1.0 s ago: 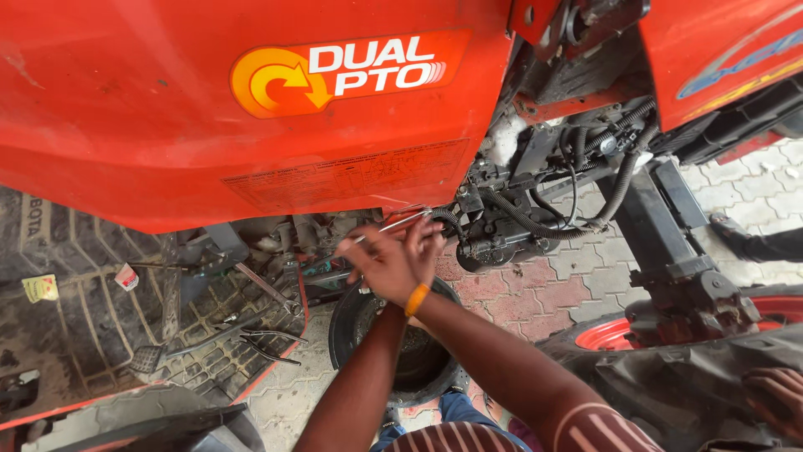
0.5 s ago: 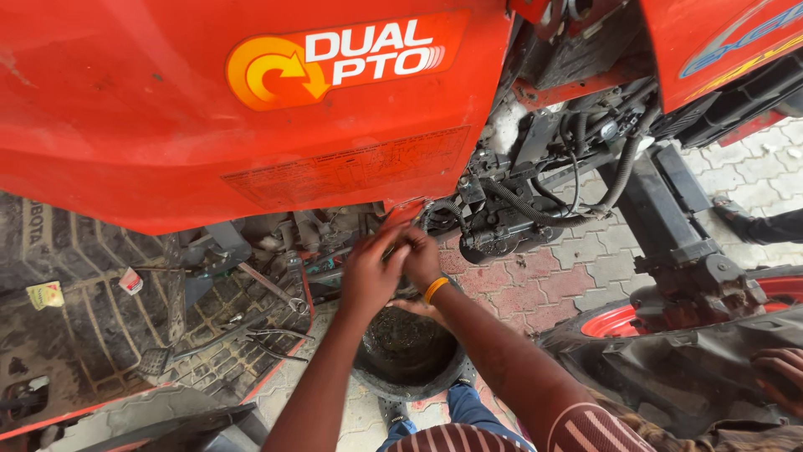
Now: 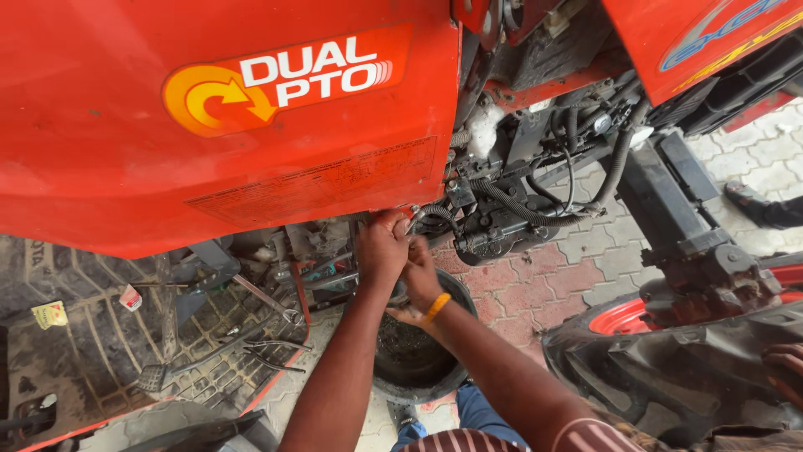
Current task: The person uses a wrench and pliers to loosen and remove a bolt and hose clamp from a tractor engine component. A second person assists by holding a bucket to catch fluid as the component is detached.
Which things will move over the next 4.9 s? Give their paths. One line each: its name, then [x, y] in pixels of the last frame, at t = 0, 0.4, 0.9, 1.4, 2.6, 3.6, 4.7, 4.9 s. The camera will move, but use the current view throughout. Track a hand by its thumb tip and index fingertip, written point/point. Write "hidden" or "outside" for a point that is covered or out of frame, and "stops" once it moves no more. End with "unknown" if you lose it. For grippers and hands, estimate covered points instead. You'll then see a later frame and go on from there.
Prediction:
silver combination wrench: [413, 229] [431, 241] [457, 201] [393, 229] [465, 204] [389, 228] [479, 248] [471, 247]
left hand: [406, 224]/[404, 217] [410, 223]/[408, 215] [419, 215]/[420, 212] [424, 228]/[426, 217] [410, 212]/[415, 209] [404, 226]/[417, 216] [407, 212]/[426, 213] [419, 210]/[422, 216]
right hand: [391, 248]/[396, 234] [429, 245]/[427, 238] [455, 207]/[471, 195] [368, 266]/[363, 255] [489, 191]/[472, 197] [360, 258]/[360, 244] [468, 211]/[462, 223] [456, 211]/[448, 220]

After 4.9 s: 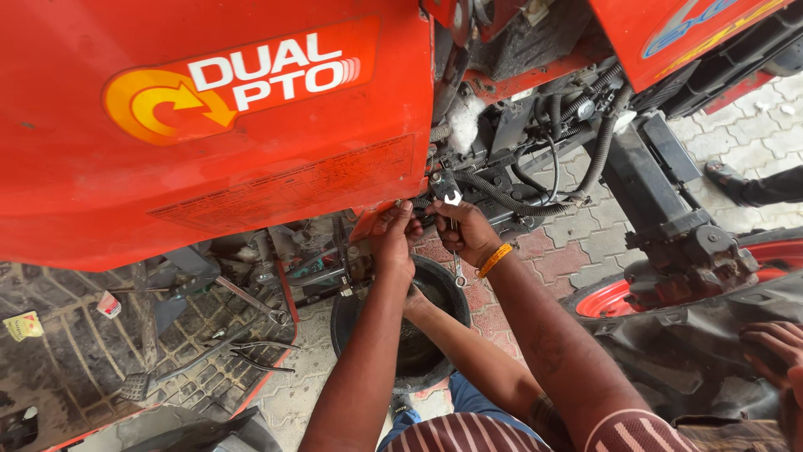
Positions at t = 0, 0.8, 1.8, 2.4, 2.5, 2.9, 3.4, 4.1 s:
silver combination wrench: [457, 239] [455, 264] [461, 266] [473, 267] [475, 268] [400, 301] [272, 357] [248, 314]
small steel bolt: [399, 203] hidden [398, 204] [401, 203] [404, 224] hidden hidden hidden
left hand: [403, 202]/[407, 208] [396, 201]/[410, 203] [391, 203]/[409, 206] [392, 205]/[412, 208] [394, 226]/[411, 232] [342, 322]/[357, 322] [262, 376]/[278, 373] [220, 336]/[207, 338]
right hand: [440, 202]/[433, 212] [432, 228]/[433, 238] [435, 230]/[439, 242] [457, 235]/[447, 242] [457, 236]/[448, 248] [395, 283]/[390, 287] [265, 343]/[258, 349] [276, 286]/[265, 293]

